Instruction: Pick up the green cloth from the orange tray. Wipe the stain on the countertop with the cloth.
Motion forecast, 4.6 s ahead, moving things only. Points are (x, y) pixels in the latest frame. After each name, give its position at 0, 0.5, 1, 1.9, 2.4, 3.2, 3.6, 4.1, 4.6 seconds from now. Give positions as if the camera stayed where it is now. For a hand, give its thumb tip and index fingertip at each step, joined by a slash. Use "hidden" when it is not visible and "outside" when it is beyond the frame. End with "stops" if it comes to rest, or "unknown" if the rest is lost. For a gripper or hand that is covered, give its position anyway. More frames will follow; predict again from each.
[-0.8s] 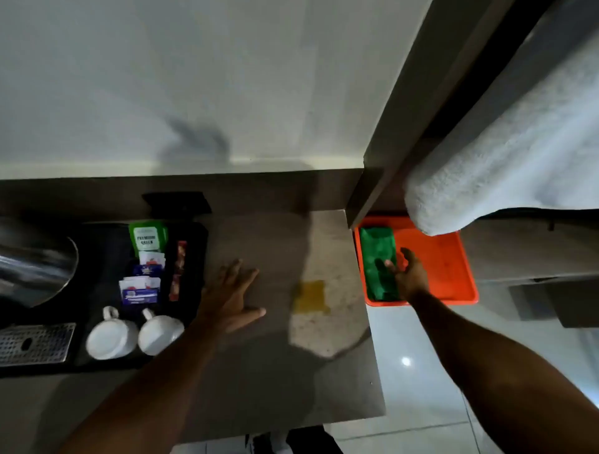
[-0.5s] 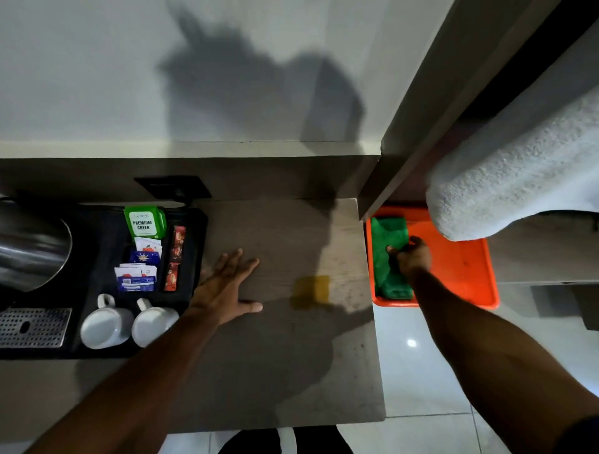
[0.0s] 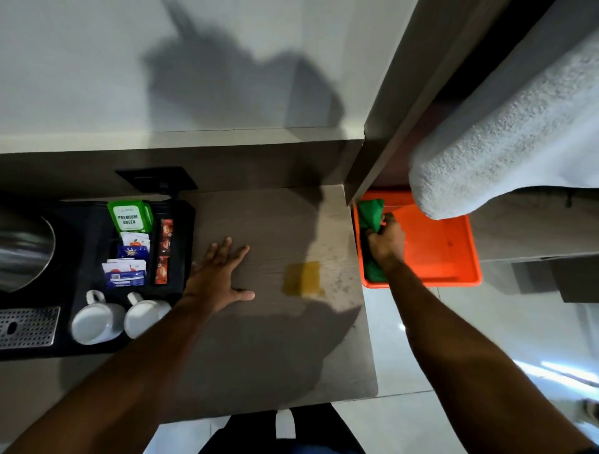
green cloth: (373, 241) (320, 248) (319, 247) (308, 222) (295, 236) (301, 216) (307, 276) (324, 366) (318, 236)
left hand: (253, 296)/(244, 243) (253, 294)/(239, 248) (251, 292)/(237, 250) (251, 290)/(236, 257) (247, 289)/(236, 259) stops
right hand: (369, 233)/(374, 222) (307, 268)/(318, 241) (298, 225)/(313, 204) (279, 227)/(287, 207) (267, 254)/(270, 232) (271, 223)/(280, 204) (277, 294)/(284, 269) (296, 384)/(306, 350) (290, 251)/(297, 228)

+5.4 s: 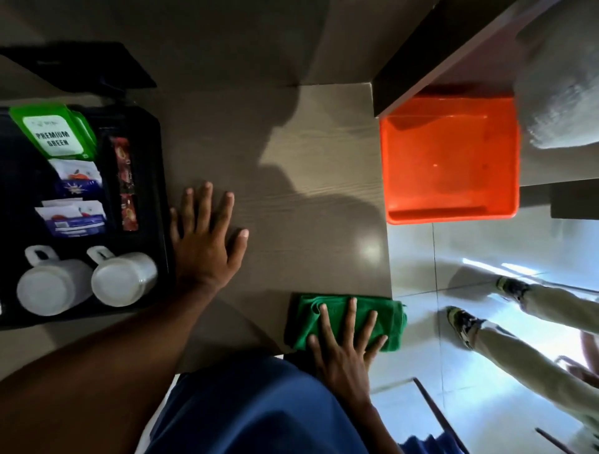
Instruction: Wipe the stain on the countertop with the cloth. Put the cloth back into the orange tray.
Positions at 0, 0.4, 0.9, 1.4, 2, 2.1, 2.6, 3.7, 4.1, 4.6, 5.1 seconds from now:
green cloth: (349, 323) (331, 222) (319, 133) (330, 248) (333, 259) (328, 225) (313, 117) (335, 285) (421, 212) (276, 235) (391, 277)
left hand: (241, 231)/(224, 194) (240, 231)/(224, 195) (241, 231)/(224, 194) (240, 232)/(225, 194) (241, 232)/(225, 194) (241, 233)/(225, 195) (243, 230)/(226, 194) (243, 250)/(229, 224) (260, 225)/(244, 202) (195, 322)/(194, 298) (244, 261)/(246, 234)
right hand: (310, 338)/(324, 305) (287, 238)/(302, 205) (274, 147)/(287, 117) (289, 270)/(302, 237) (289, 277)/(303, 242) (282, 242)/(298, 209) (265, 127)/(282, 97) (318, 312)/(315, 290) (454, 175)/(419, 182) (247, 273)/(226, 236) (400, 273)/(388, 267)

